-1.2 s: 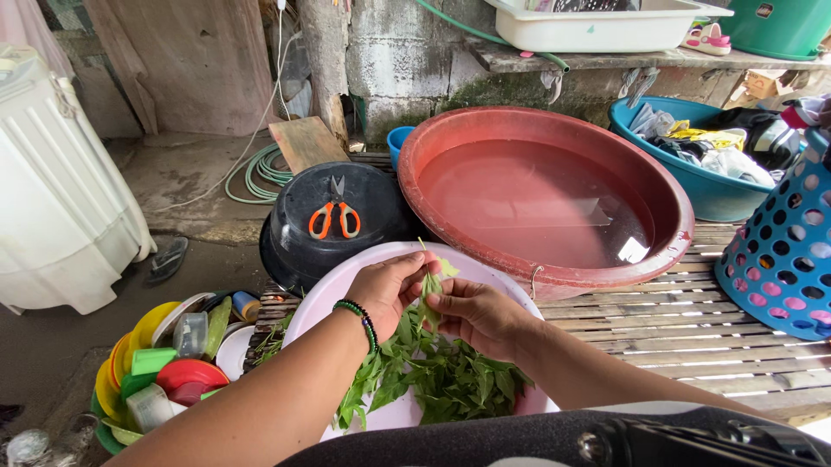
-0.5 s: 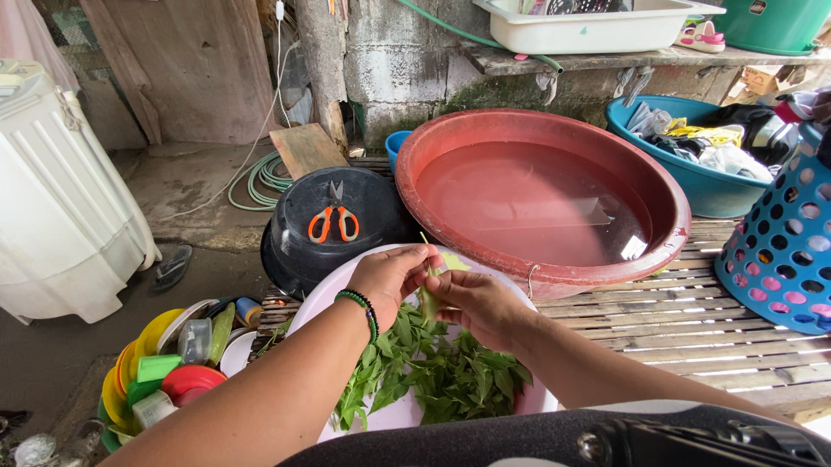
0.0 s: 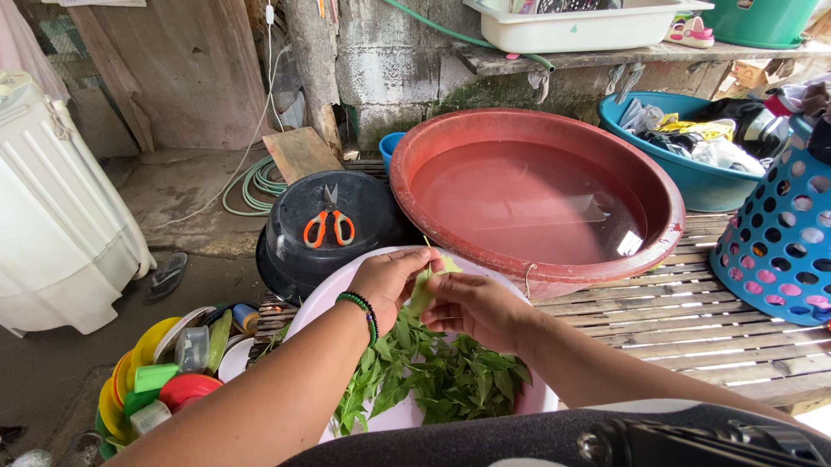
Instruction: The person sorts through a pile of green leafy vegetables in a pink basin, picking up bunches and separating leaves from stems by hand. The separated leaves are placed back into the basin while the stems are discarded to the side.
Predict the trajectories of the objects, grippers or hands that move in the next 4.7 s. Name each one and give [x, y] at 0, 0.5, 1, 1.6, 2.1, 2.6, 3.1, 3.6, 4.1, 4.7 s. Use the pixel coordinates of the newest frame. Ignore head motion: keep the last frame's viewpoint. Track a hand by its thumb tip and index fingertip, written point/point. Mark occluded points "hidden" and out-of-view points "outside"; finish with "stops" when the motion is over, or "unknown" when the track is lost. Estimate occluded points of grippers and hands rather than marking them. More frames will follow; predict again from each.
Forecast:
green leafy sprig: [426, 283] [428, 302] [429, 311] [454, 300] [417, 306] [331, 316] hidden hidden hidden hidden
handful of plucked green leaves: hidden hidden hidden hidden hidden [440, 321] [434, 357] [450, 358] [418, 311] [441, 319]
sprig with large pale green leaves: hidden hidden hidden hidden hidden hidden hidden [366, 373] [397, 345] [424, 363]
left hand: [423, 253]/[433, 255] [422, 252]/[420, 256] [430, 257]/[432, 266] [443, 286]/[446, 290] [413, 280]/[422, 289] [338, 268]/[342, 271] [329, 324]/[341, 320] [359, 374]/[359, 370] [385, 333]/[391, 270] [406, 328]/[381, 260]
right hand: [438, 276]/[427, 294] [455, 271]/[450, 267] [457, 281]/[446, 291] [466, 305]/[463, 325] [436, 299]/[422, 294] [425, 300]/[417, 305] [424, 333]/[412, 339] [430, 332]/[420, 339] [405, 322]/[402, 315] [422, 332]/[407, 288]

